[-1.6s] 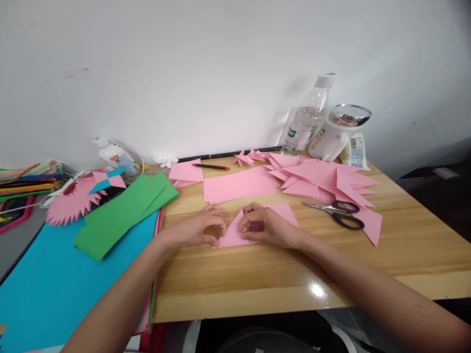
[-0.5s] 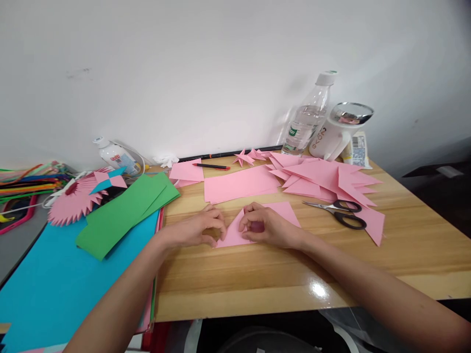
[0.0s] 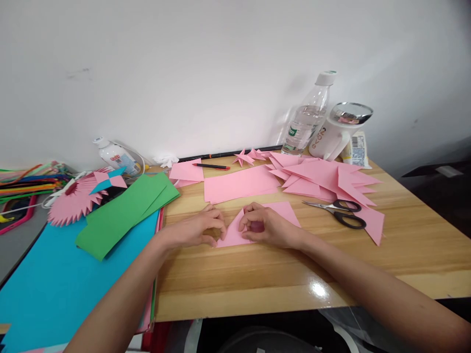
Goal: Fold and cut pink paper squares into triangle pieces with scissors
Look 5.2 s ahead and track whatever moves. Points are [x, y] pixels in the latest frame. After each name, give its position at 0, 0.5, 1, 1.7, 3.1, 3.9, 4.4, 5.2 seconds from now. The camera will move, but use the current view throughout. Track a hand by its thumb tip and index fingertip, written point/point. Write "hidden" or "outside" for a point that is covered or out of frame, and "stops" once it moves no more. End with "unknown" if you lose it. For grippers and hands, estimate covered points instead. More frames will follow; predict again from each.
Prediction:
left hand: [223, 244]/[221, 244] [220, 244]/[228, 245] [219, 244]/[228, 246] [217, 243]/[228, 246] [220, 242]/[227, 245] [219, 242]/[227, 244] [213, 239]/[223, 244] [212, 237]/[222, 242]
right hand: [244, 236]/[242, 236] [245, 237]/[244, 238] [246, 237]/[246, 240] [246, 236]/[248, 242] [239, 235]/[245, 240] [239, 236]/[246, 240] [244, 236]/[244, 246] [238, 246]/[227, 246]

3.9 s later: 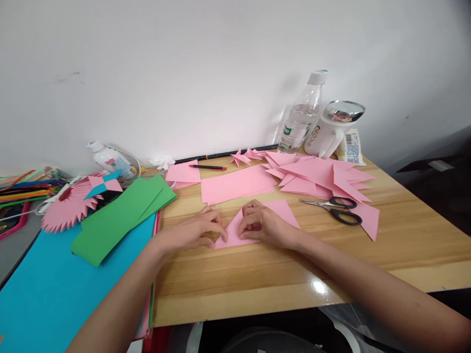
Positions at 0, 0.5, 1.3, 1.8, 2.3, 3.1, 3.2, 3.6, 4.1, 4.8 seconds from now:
left hand: [217, 244]/[225, 245] [211, 240]/[221, 245] [210, 239]/[220, 243] [211, 238]/[213, 242] [211, 240]/[214, 247] [223, 216]/[227, 223] [225, 216]/[228, 221] [230, 208]/[235, 213] [237, 202]/[239, 206] [224, 232]/[228, 234]
right hand: [237, 236]/[244, 240] [242, 237]/[242, 247] [236, 247]/[225, 247] [239, 252]/[236, 251] [238, 261]/[231, 251] [240, 257]/[236, 253] stops

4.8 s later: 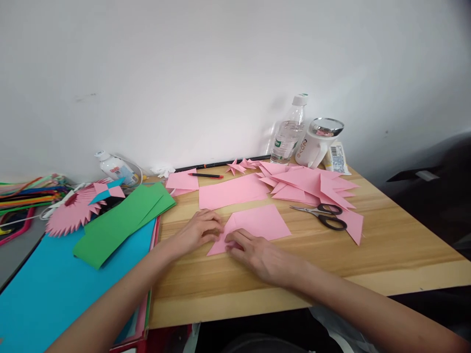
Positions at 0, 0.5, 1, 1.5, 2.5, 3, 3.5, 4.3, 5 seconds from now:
left hand: [220, 236]/[224, 239] [211, 244]/[225, 240] [210, 264]/[226, 237] [239, 240]/[239, 238] [233, 226]/[247, 219] [235, 229]/[250, 223] [240, 228]/[250, 223] stops
right hand: [232, 257]/[229, 257] [233, 258]/[229, 259] [234, 259]/[225, 257] [270, 216]/[261, 205] [256, 223]/[250, 221] [261, 226]/[245, 217] [263, 227]/[245, 219] [262, 231]/[245, 221] [262, 233]/[247, 224]

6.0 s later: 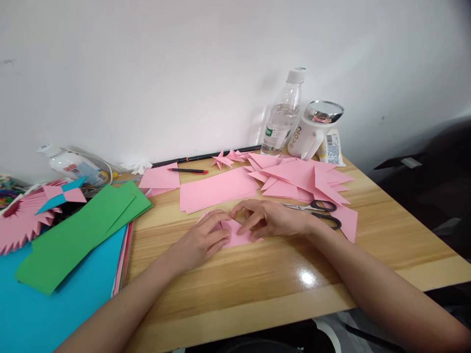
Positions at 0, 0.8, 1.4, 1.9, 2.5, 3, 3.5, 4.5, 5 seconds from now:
pink paper with folded corners: [233, 232] [232, 232] [234, 233] [234, 233] [234, 234] [235, 234] [235, 233] [230, 229] [224, 227]
left hand: [227, 240]/[231, 242] [228, 243]/[231, 244] [228, 242]/[232, 245] [227, 242]/[231, 246] [228, 243]/[231, 245] [229, 244]/[235, 243] [228, 243]/[234, 243] [231, 247]/[235, 246] [227, 250]/[237, 249]
right hand: [250, 241]/[239, 240] [250, 242]/[239, 241] [255, 239]/[245, 240] [254, 241]/[244, 240] [254, 240]/[243, 239] [258, 239]/[252, 238] [257, 238]/[255, 241] [261, 237]/[264, 243] [253, 230]/[255, 237]

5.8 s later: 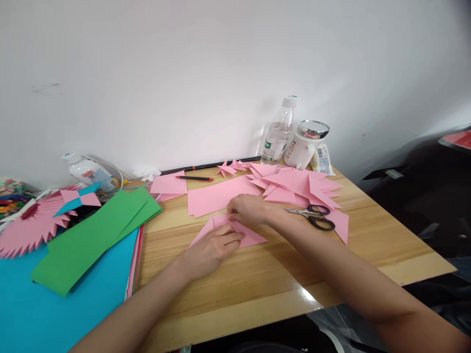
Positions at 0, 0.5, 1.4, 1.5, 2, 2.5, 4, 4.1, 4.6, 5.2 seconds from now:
pink paper with folded corners: [230, 227] [232, 229] [234, 227] [234, 228] [239, 233] [238, 216] [294, 176] stops
pink rectangular paper sheet: [222, 193] [222, 193] [222, 193] [222, 193] [222, 193] [218, 193] [219, 191] [218, 188] [222, 199] [225, 204]
left hand: [237, 248]/[244, 248] [237, 245]/[239, 247] [237, 244]/[241, 245] [237, 244]/[242, 245] [238, 243]/[244, 239] [207, 213]/[202, 200] [187, 198]/[187, 196] [182, 197]/[183, 195] [185, 202]/[172, 182] [163, 190]/[172, 185]
right hand: [233, 217]/[233, 221] [228, 212]/[227, 216] [260, 231]/[264, 241] [265, 234]/[271, 244] [256, 233]/[260, 234] [270, 213]/[272, 214] [251, 194]/[245, 188] [253, 188]/[250, 181] [252, 195]/[250, 181] [255, 194]/[251, 182]

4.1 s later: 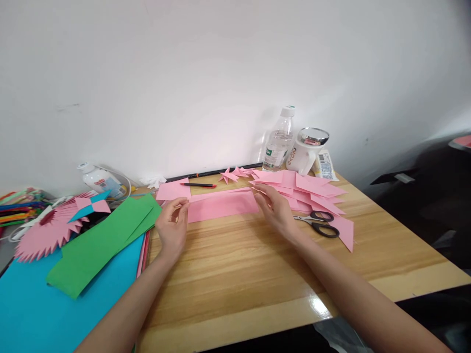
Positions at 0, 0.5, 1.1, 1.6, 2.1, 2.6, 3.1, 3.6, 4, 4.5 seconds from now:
pink rectangular paper sheet: [222, 194] [225, 205] [228, 210] [231, 216] [231, 224] [235, 226] [240, 231] [245, 234] stops
left hand: [187, 203]/[187, 201] [190, 208]/[178, 189] [169, 197]/[178, 192] [194, 204]/[186, 192] [199, 207]/[194, 197] [209, 212]/[212, 208] [229, 237]/[236, 224] [234, 246]/[239, 230] [224, 258]/[224, 254] [217, 259]/[216, 262]
right hand: [255, 194]/[252, 187] [254, 201]/[252, 187] [257, 200]/[254, 188] [256, 200]/[252, 190] [265, 193]/[261, 189] [233, 243]/[227, 236] [232, 231]/[234, 232] [231, 243]/[240, 240] [233, 243]/[236, 247] [235, 245]/[234, 249]

